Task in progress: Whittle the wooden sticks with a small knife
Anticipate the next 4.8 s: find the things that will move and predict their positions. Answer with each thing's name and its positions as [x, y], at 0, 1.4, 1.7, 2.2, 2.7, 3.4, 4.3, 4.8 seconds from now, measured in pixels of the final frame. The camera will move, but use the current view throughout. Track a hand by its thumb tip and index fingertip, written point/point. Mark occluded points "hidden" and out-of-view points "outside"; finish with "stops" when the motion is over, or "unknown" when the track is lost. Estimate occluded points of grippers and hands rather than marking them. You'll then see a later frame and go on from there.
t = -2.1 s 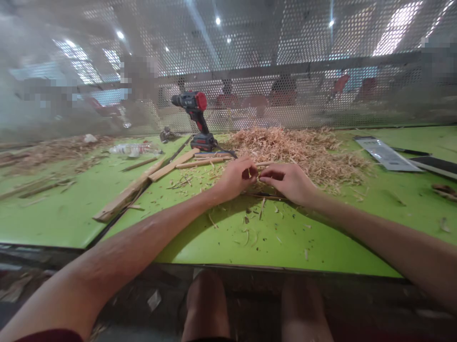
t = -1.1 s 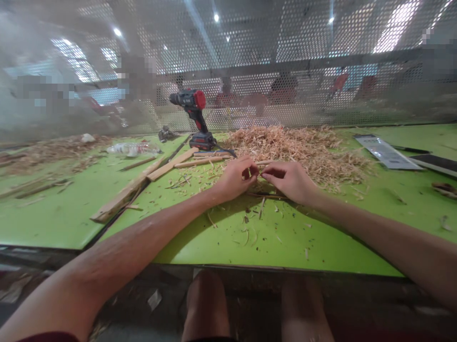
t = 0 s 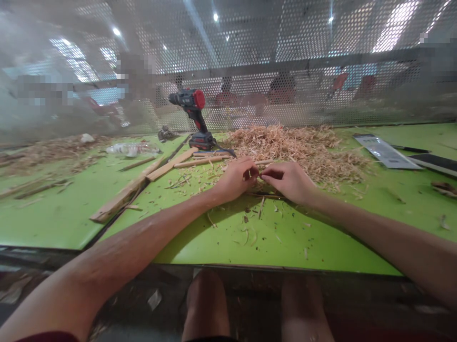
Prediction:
flat wooden stick: hidden hidden hidden hidden hidden hidden [290, 185] [277, 157]
small knife with thin handle: [266, 196] [266, 196] [266, 196] [266, 196] [266, 196] [266, 196] [267, 189] [258, 178]
left hand: [255, 175]/[256, 178] [257, 175]/[256, 179] [257, 175]/[256, 179] [257, 175]/[258, 178] [255, 176]/[255, 179] [251, 170]/[250, 174] [254, 186]/[254, 186] [244, 166]/[247, 160]
right hand: [261, 178]/[259, 182] [262, 178]/[259, 184] [260, 180]/[261, 188] [262, 175]/[262, 182] [261, 177]/[259, 183] [265, 177]/[266, 183] [279, 166]/[279, 168] [268, 159]/[270, 154]

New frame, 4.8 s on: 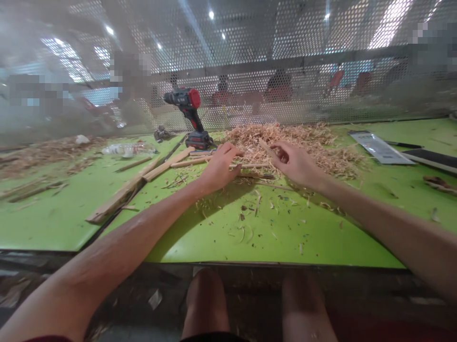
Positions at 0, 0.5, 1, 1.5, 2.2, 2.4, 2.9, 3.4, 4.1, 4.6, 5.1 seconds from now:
flat wooden stick: [273, 155] [277, 151] [269, 152] [259, 156] [229, 131] [220, 136] [232, 134] [255, 129] [250, 130] [250, 134] [252, 137]
small knife with thin handle: [256, 176] [256, 176] [256, 176] [256, 176] [253, 173] [256, 165] [280, 131] [260, 152] stops
left hand: [241, 164]/[243, 158] [231, 168]/[235, 166] [240, 161]/[240, 151] [246, 161]/[248, 159] [224, 145]/[229, 148] [223, 147]/[225, 148] [232, 150]/[234, 152] [247, 155]/[243, 158] [242, 152]/[240, 158] stops
right hand: [264, 156]/[267, 152] [271, 160]/[268, 150] [266, 161]/[261, 157] [265, 160]/[265, 157] [260, 177]/[260, 178] [267, 163]/[267, 168] [282, 150]/[281, 149] [265, 158]/[258, 159] [268, 161]/[258, 162] [278, 158]/[265, 154] [282, 157]/[268, 153]

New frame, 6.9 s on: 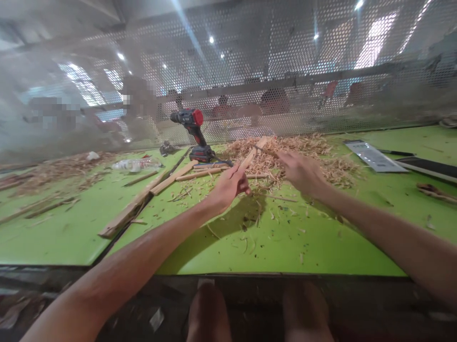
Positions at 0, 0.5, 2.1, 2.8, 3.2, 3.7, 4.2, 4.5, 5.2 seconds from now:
flat wooden stick: [251, 156] [254, 150] [253, 149] [255, 152] [253, 146] [255, 147] [259, 149] [255, 146] [255, 155]
small knife with thin handle: [269, 152] [252, 167] [256, 162] [295, 135] [255, 166] [257, 165] [305, 128] [270, 154] [256, 169]
left hand: [247, 166]/[246, 173] [247, 169]/[244, 175] [247, 165]/[246, 172] [248, 166]/[250, 170] [248, 165]/[241, 174] [249, 165]/[241, 174] [251, 167]/[255, 170] [248, 168]/[251, 171] [253, 185]/[250, 174]
right hand: [284, 158]/[273, 158] [270, 174]/[258, 167] [276, 169]/[261, 164] [298, 145]/[291, 146] [270, 173]/[257, 168] [277, 169]/[260, 167] [311, 139]/[305, 135] [279, 156]/[272, 158] [265, 173]/[258, 167]

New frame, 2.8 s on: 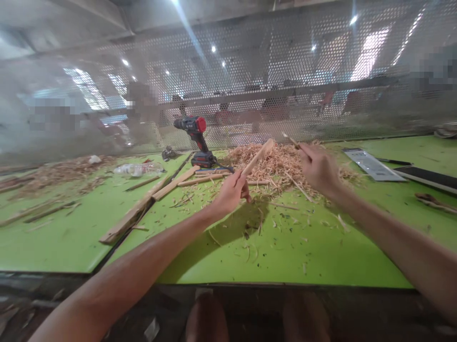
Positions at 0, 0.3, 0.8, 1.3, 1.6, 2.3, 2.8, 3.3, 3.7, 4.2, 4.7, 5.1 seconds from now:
small knife with thin handle: [295, 143] [256, 174] [258, 172] [305, 137] [271, 162] [257, 176] [257, 177] [256, 177] [256, 177] [256, 177] [256, 175] [254, 179]
left hand: [249, 173]/[251, 178] [250, 173]/[242, 182] [250, 173]/[243, 182] [253, 175]/[257, 178] [249, 176]/[252, 179] [254, 193]/[251, 182] [249, 184]/[245, 180] [253, 177]/[246, 183] [253, 176]/[245, 183] [254, 176]/[245, 184] [252, 175]/[245, 184] [259, 180]/[247, 184]
right hand: [298, 154]/[291, 154] [270, 180]/[258, 176] [278, 177]/[261, 174] [311, 148]/[304, 144] [279, 165]/[273, 166] [266, 180]/[258, 174] [265, 182]/[260, 174] [265, 183]/[259, 176] [267, 183]/[259, 174] [267, 182]/[257, 176] stops

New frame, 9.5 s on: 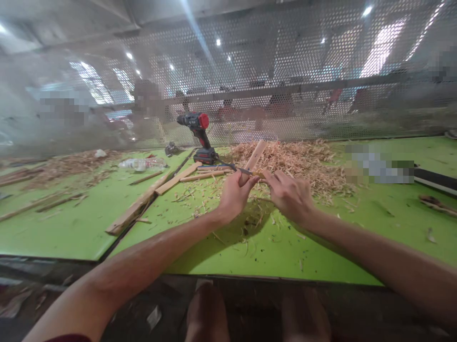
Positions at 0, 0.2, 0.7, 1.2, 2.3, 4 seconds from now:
flat wooden stick: [252, 160] [253, 160] [250, 160] [253, 160] [246, 156] [230, 164]
left hand: [261, 175]/[241, 187] [261, 175]/[241, 186] [261, 172]/[244, 187] [260, 175]/[246, 186] [253, 168]/[241, 181] [247, 168]/[231, 186]
right hand: [271, 178]/[262, 172] [270, 177]/[262, 173] [269, 175]/[262, 169] [268, 178]/[261, 172] [265, 172]/[257, 168] [251, 160]/[252, 151]

